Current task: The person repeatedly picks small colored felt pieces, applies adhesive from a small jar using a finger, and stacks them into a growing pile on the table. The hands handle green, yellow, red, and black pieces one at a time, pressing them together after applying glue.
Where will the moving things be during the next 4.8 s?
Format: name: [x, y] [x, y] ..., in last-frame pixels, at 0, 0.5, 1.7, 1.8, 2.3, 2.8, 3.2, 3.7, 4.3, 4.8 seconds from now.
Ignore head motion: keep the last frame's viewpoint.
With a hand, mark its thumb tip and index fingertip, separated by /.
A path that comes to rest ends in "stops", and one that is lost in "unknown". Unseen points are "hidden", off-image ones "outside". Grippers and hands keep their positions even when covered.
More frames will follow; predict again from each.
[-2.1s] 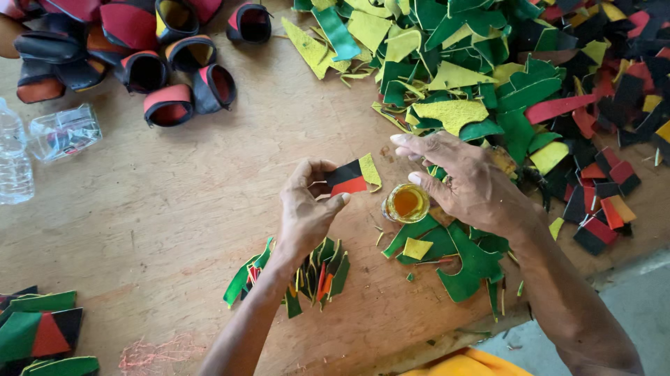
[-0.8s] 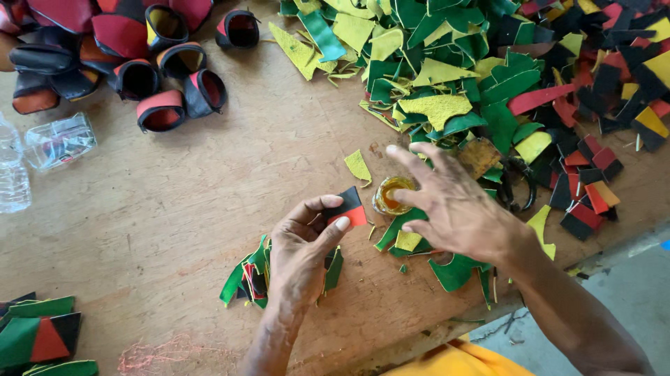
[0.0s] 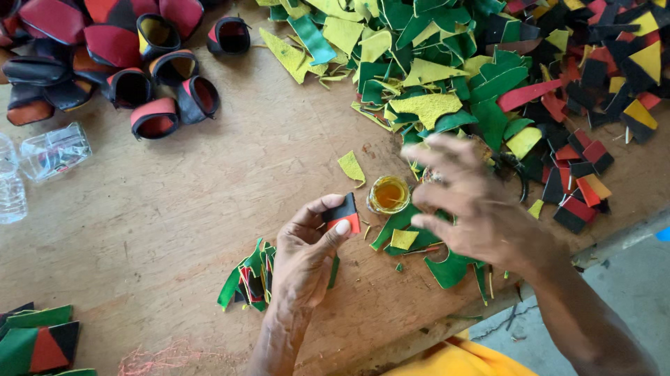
red and black rectangular piece: [341, 214] [344, 212] [346, 221] [346, 219] [335, 199] [345, 170] stops
left hand: [346, 225]/[339, 201] [342, 225]/[338, 199] [341, 231]/[342, 201] [343, 232]/[343, 202] [340, 212]/[340, 201] [345, 177]/[342, 164] [351, 176]/[348, 159] [344, 188]/[348, 176] [333, 278]/[343, 254] [332, 263]/[331, 248]
right hand: [413, 230]/[420, 206] [385, 271]/[359, 226] [385, 230]/[368, 204] [372, 235]/[352, 222] [425, 180]/[418, 139] [517, 179]/[545, 143] [491, 188]/[503, 155] [456, 217]/[451, 174] [414, 233]/[395, 197] [413, 228]/[401, 199]

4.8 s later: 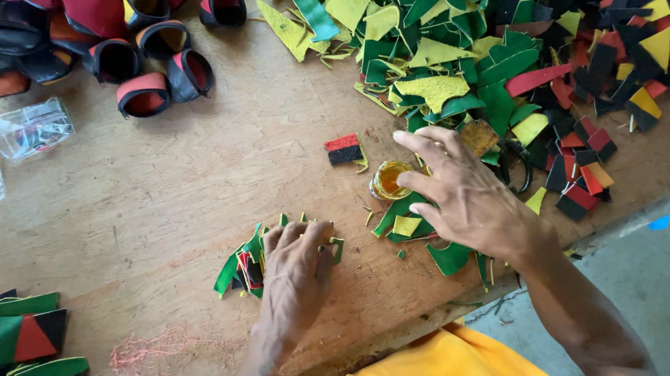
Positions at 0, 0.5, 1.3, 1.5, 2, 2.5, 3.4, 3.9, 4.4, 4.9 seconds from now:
short green piece with yellow back: [337, 250] [337, 232] [346, 231] [349, 229] [341, 224] [346, 237] [346, 150] [341, 147] [353, 149] [354, 148]
left hand: [331, 247]/[331, 231] [326, 233]/[320, 216] [335, 226]/[331, 208] [337, 222]/[333, 205] [330, 221]/[327, 203] [337, 233]/[323, 204] [326, 161]/[332, 153] [338, 153]/[334, 125] [348, 151]/[342, 133] [347, 149]/[336, 121]
right hand: [415, 212]/[405, 182] [463, 187]/[505, 145] [385, 275]/[368, 232] [374, 277]/[355, 223] [377, 255]/[367, 213] [376, 199]/[357, 166] [453, 173]/[468, 124] [459, 178]/[470, 140] [452, 180]/[457, 148] [455, 186]/[460, 154]

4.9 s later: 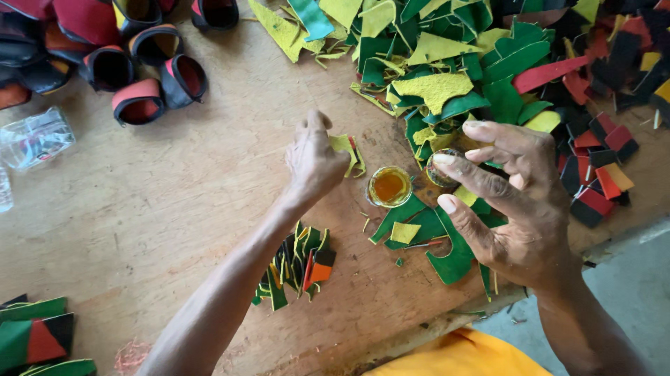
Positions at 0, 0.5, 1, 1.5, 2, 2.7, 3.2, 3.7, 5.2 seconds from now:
orange and black rectangular piece: [321, 265] [322, 253] [322, 239] [323, 224] [342, 225] [346, 214] [354, 220] [331, 172] [325, 154]
left hand: [339, 150]/[326, 122] [322, 272]/[325, 258] [320, 290]/[339, 258] [322, 230]/[314, 216] [334, 230]/[332, 211] [338, 222]/[336, 200] [347, 224]/[343, 198] [330, 204]/[333, 180] [318, 233]/[316, 231]
right hand: [439, 196]/[441, 164] [431, 207]/[433, 171] [401, 226]/[382, 182] [404, 227]/[398, 196] [376, 280]/[358, 213] [385, 247]/[368, 218] [377, 213]/[359, 190] [434, 189]/[446, 139] [416, 232]/[408, 184]

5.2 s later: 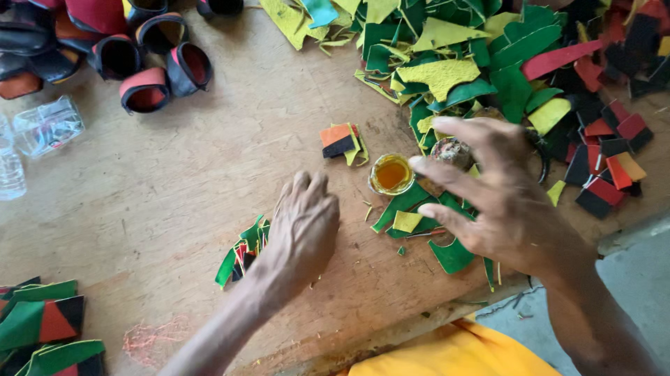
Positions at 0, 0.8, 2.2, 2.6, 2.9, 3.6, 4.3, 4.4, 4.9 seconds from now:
pointed green piece with yellow back: hidden [322, 244] [340, 220] [332, 213] [334, 207] [327, 200] [328, 196] [318, 179] [321, 144]
left hand: [325, 219]/[323, 217] [317, 220]/[312, 212] [329, 207]/[326, 191] [322, 199]/[317, 180] [321, 194]/[316, 175] [318, 190]/[314, 171] [326, 229]/[315, 213] [315, 210]/[308, 195] [308, 146]/[314, 139]
right hand: [423, 217]/[415, 167] [402, 204]/[395, 173] [375, 262]/[352, 234] [373, 247]/[354, 213] [372, 245]/[350, 216] [373, 258]/[345, 243] [402, 169]/[389, 125] [414, 171]/[407, 127] [486, 178]/[534, 127]

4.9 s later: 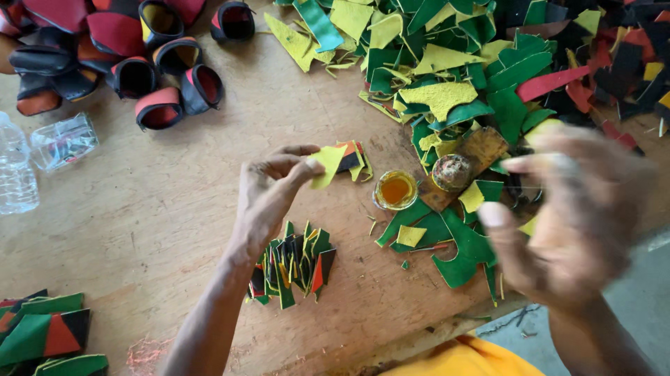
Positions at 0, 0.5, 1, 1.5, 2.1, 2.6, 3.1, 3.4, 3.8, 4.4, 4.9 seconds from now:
pointed green piece with yellow back: [328, 165] [346, 153] [353, 156] [337, 174] stops
black piece with red triangle: [321, 270] [321, 270] [321, 270] [321, 270] [321, 262] [320, 254] [336, 236] [344, 240] [341, 235] [339, 233] [342, 239]
left hand: [315, 167]/[321, 160] [336, 156]/[333, 141] [344, 161]/[336, 142] [338, 170]/[323, 152] [315, 288]/[331, 253] [311, 256]/[311, 247] [334, 239]/[330, 215] [340, 243]/[337, 216] [336, 237]/[333, 213] stops
right hand: [487, 200]/[529, 153] [460, 202]/[472, 158] [456, 206]/[462, 166] [443, 216]/[444, 172] [408, 231]/[397, 191] [414, 221]/[405, 190] [384, 278]/[374, 214] [372, 279]/[350, 212] [374, 267]/[352, 236] [380, 236]/[359, 213] [370, 236]/[348, 216]

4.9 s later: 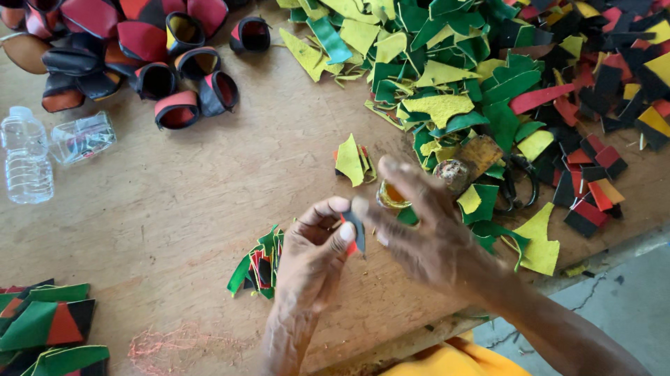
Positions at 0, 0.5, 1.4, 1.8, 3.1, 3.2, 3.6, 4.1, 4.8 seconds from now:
black piece with red triangle: [355, 230] [332, 178] [351, 165] stops
long tapered green piece: hidden [332, 261] [332, 261] [332, 261] [340, 229] [345, 230] [356, 242] [346, 232] [344, 219]
left hand: [347, 230]/[344, 207] [328, 201]/[333, 180] [348, 170]/[347, 155] [344, 189]/[340, 183] [329, 226]/[325, 206] [336, 223]/[331, 201] [344, 231]/[341, 206] [337, 222]/[334, 202] [339, 219]/[333, 191]
right hand: [379, 232]/[361, 208] [428, 219]/[423, 185] [449, 211]/[448, 176] [437, 230]/[430, 188] [438, 242]/[450, 182] [407, 266]/[400, 202] [383, 282]/[361, 209] [381, 291]/[359, 250] [392, 253]/[368, 233]

